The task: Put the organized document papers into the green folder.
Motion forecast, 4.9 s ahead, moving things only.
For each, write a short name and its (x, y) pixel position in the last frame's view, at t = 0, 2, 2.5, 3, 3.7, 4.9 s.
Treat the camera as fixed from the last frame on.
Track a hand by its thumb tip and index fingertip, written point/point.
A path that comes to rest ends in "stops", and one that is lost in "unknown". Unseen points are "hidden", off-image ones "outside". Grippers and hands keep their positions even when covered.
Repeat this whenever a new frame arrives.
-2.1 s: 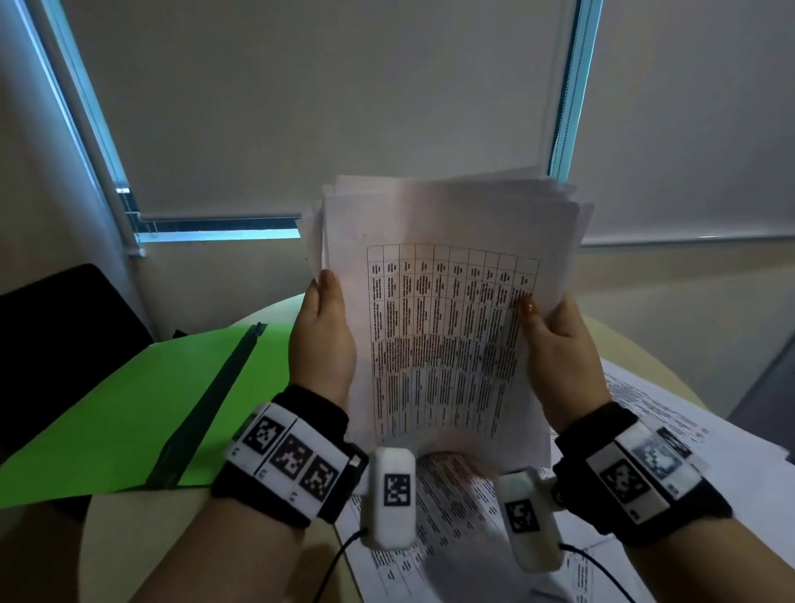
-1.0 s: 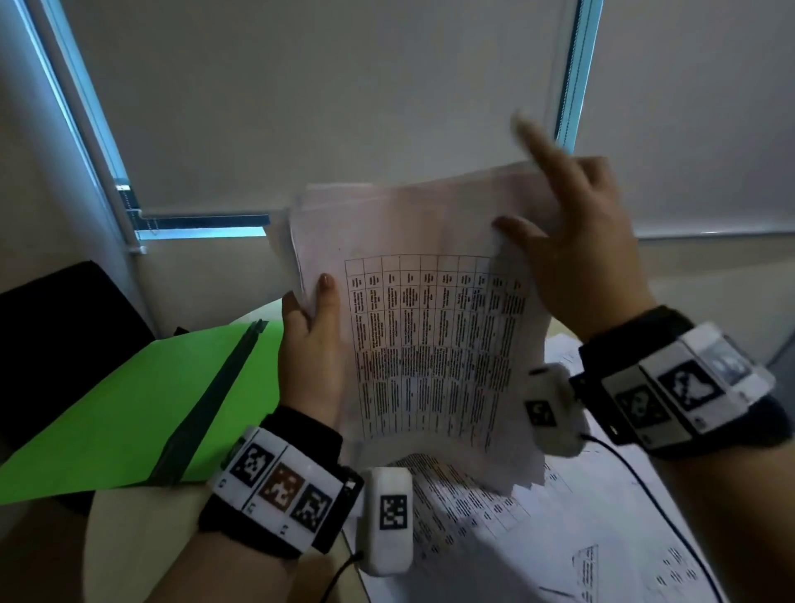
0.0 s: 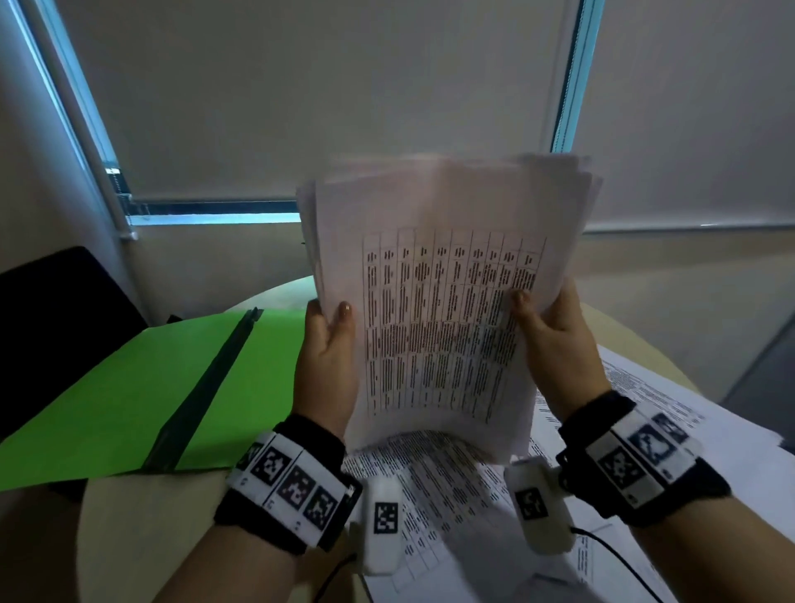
thick stack of printed papers: (441, 308) hidden (569, 436) (569, 435) (569, 439) (572, 433)
loose bunch of printed sheets: (441, 497) hidden (449, 423) (444, 429) (454, 424) (391, 376)

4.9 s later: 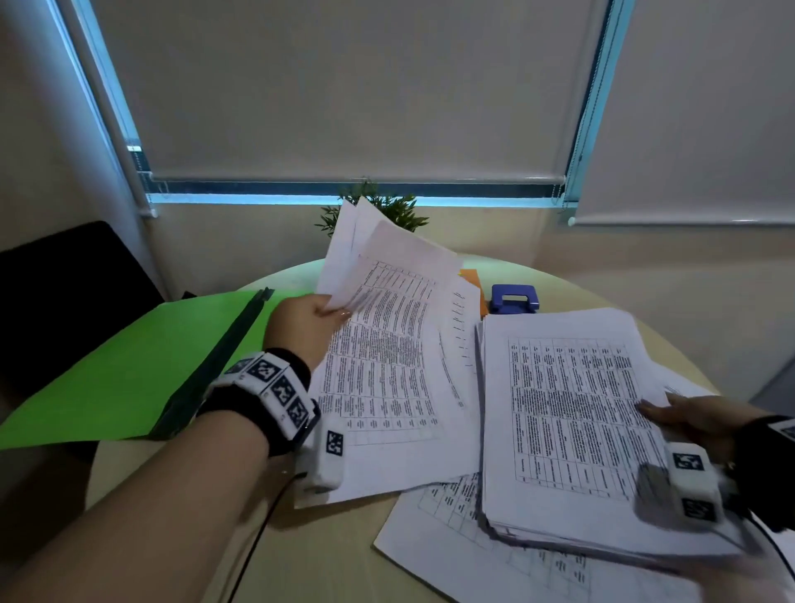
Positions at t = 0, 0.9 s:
thick stack of printed papers: (578, 425) (592, 406)
loose bunch of printed sheets: (391, 354) (307, 307)
left hand: (350, 308)/(343, 303) (253, 269)/(237, 247)
right hand: (619, 432)/(622, 412) (643, 401)/(642, 393)

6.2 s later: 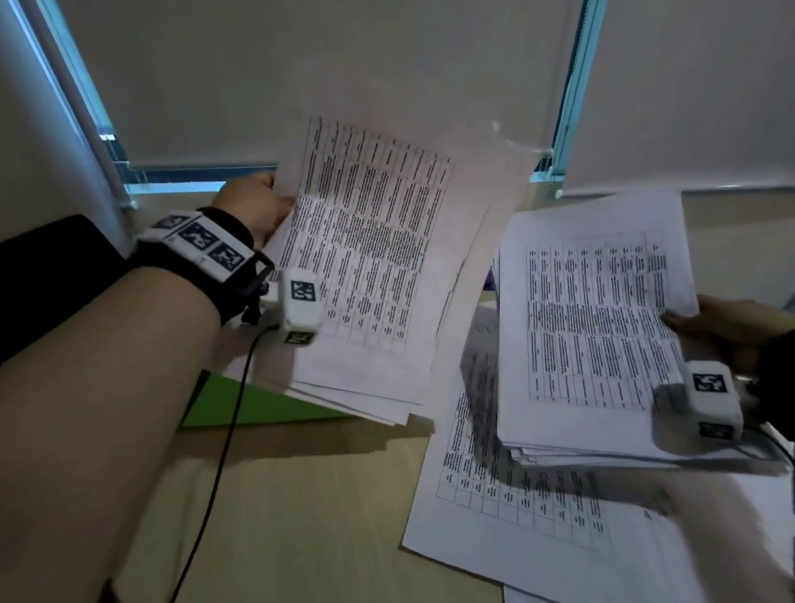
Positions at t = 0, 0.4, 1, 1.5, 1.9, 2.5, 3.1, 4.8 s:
thick stack of printed papers: (596, 329) (584, 412) (500, 386) (466, 326) (492, 207) (483, 258) (473, 266) (367, 374)
loose bunch of printed sheets: (373, 249) (405, 274) (455, 314) hidden hidden hidden hidden hidden
right hand: (644, 318)/(648, 307) (602, 307)/(594, 290) (548, 328)/(542, 314) (542, 311)/(523, 298) (551, 232)/(557, 212) (558, 226)/(606, 199) (547, 176)/(588, 84) (586, 413)/(616, 422)

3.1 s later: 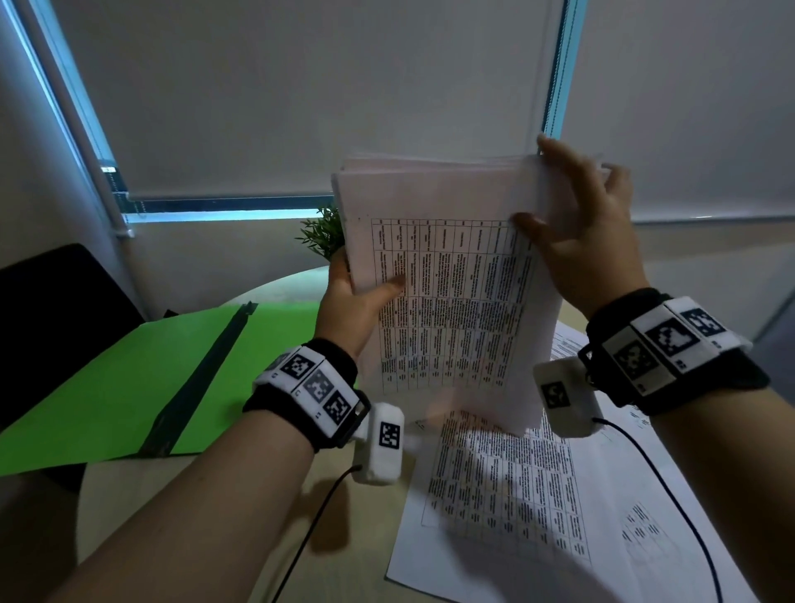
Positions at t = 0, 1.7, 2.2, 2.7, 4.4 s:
thick stack of printed papers: (453, 296) (356, 399) (347, 404) (338, 408) (339, 408)
fanned bunch of printed sheets: (503, 485) (503, 485) (495, 444) (490, 414) (515, 443)
left hand: (402, 278)/(373, 249) (284, 385)/(277, 374) unknown
right hand: (517, 215)/(548, 138) (567, 436)/(595, 445) unknown

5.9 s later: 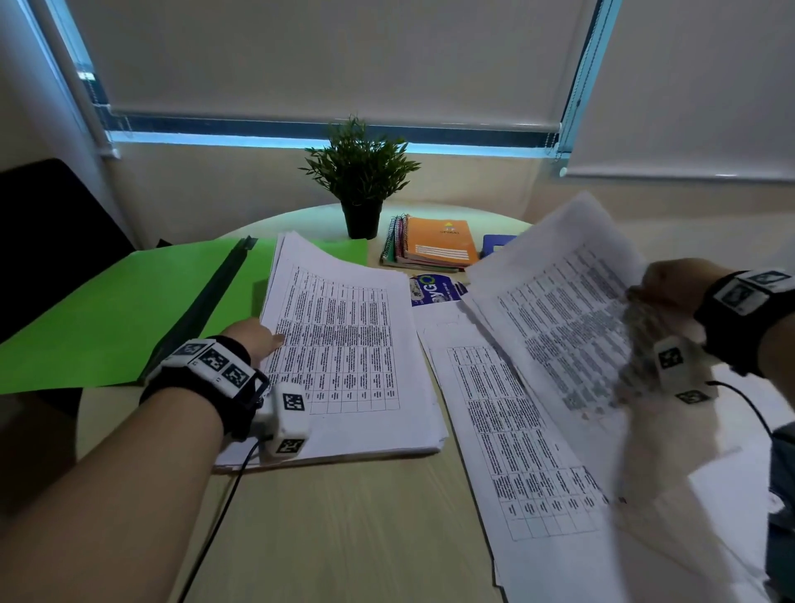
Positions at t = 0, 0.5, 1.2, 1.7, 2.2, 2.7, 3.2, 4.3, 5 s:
thick stack of printed papers: (338, 351) (341, 348) (341, 345) (341, 345) (342, 346) (343, 345) (342, 330) (492, 179) (457, 227)
fanned bunch of printed sheets: (520, 411) (546, 432) (535, 434) (528, 435) (560, 441) (545, 443) (545, 336) hidden hidden
left hand: (279, 337)/(257, 340) (262, 334)/(271, 326) (254, 350)/(287, 327) (255, 345)/(288, 326) (262, 330)/(279, 309) (272, 330)/(260, 333) (284, 319)/(272, 315) (382, 201)/(375, 180) (390, 196)/(364, 176)

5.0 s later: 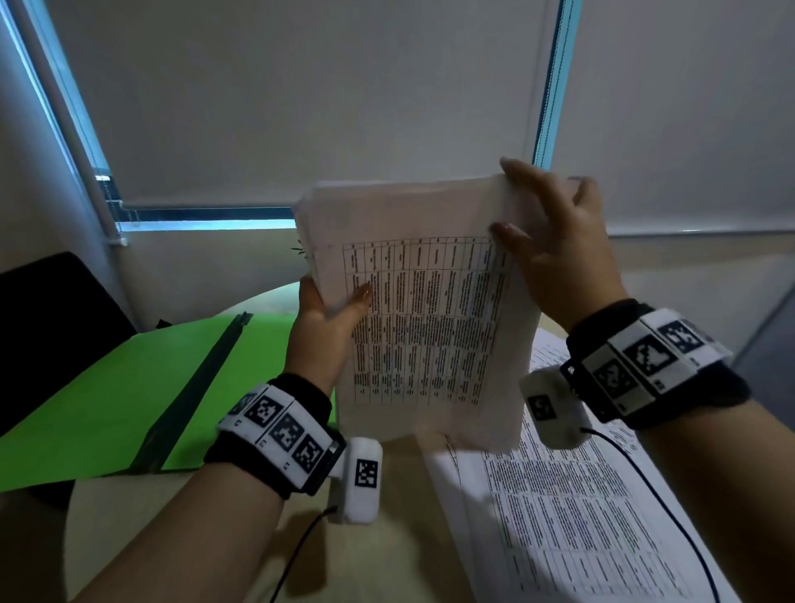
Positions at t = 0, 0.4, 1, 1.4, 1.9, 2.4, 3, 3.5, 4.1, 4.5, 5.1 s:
thick stack of printed papers: (429, 311) (431, 307) (433, 305) (386, 334) (359, 389) (363, 405) stops
thin bunch of printed sheets: (571, 516) (571, 516) (571, 516) (571, 516) (551, 505) (585, 415) (582, 415) (583, 399) (584, 376) (523, 448) (519, 452)
left hand: (369, 285)/(346, 269) (361, 296)/(360, 286) (369, 338)/(365, 333) (317, 329)/(312, 321) (299, 385)/(288, 388) (304, 397)/(288, 399) (304, 399)/(287, 394) (305, 398)/(285, 393) (305, 404)/(294, 401) (306, 401)/(287, 400) (302, 401)/(282, 400)
right hand: (498, 220)/(512, 147) (488, 291)/(498, 276) (495, 343)/(505, 321) (511, 358)/(525, 363) (577, 463)/(613, 454) (615, 374)/(635, 365) (614, 362)/(625, 350) unknown

